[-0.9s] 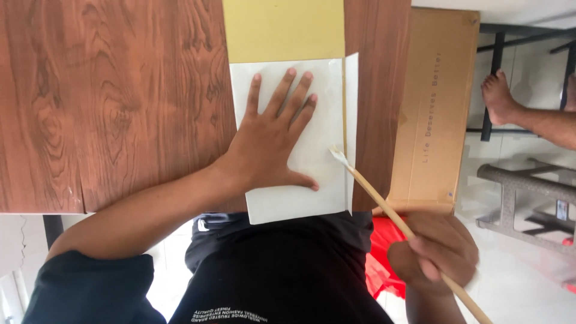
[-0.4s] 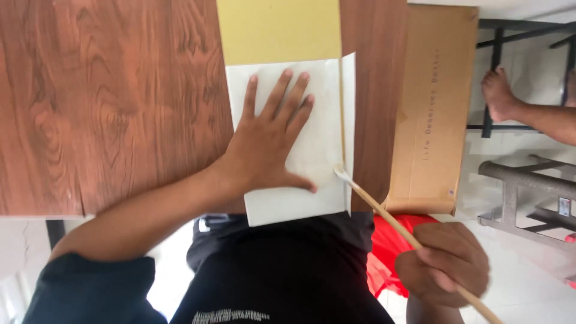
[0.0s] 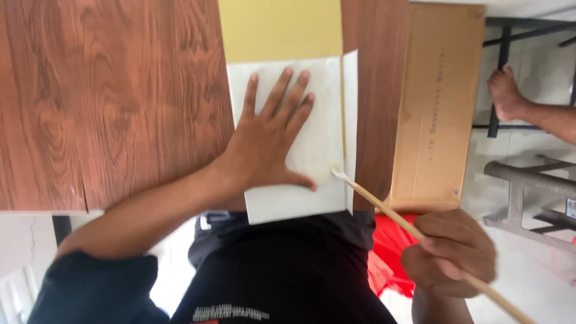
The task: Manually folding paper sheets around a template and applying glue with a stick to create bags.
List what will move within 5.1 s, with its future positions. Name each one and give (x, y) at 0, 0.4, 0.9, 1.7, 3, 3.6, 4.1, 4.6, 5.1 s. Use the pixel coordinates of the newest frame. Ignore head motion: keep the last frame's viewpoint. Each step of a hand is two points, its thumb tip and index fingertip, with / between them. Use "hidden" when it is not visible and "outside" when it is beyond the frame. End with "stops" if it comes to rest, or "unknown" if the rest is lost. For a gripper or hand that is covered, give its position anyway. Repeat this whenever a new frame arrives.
wooden-handled glue brush: (432, 245) (425, 250) (440, 236) outside outside (448, 232) (420, 277) (438, 259) (429, 247)
left hand: (316, 192)/(311, 94) (316, 193)/(310, 95) (315, 191)/(311, 94) (303, 180)/(307, 98) (301, 184)/(293, 115) (312, 190)/(291, 118) (318, 193)/(293, 114) stops
right hand: (440, 254)/(430, 243) (446, 260)/(430, 253) (464, 246)/(447, 235) outside outside (497, 236)/(505, 242) (443, 297)/(431, 282) (479, 290)/(458, 268) (452, 267)/(436, 250)

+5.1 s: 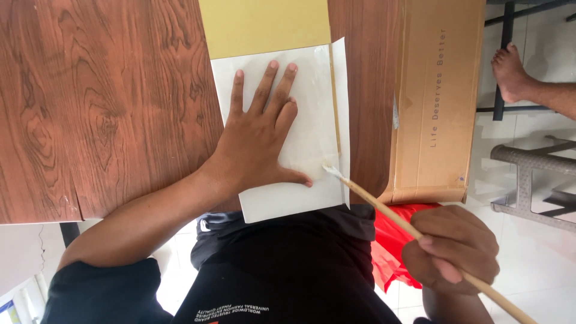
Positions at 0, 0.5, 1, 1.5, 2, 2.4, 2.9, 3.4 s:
wooden-handled glue brush: (429, 244) (449, 258) (425, 152) (428, 252) (450, 209) (408, 139) (435, 201) (436, 255)
right hand: (453, 266)/(436, 247) (474, 266)/(448, 254) (445, 151)/(429, 146) (460, 275)/(440, 258) (462, 214)/(445, 210) (408, 129)/(393, 140) (473, 201)/(447, 198) (469, 267)/(446, 248)

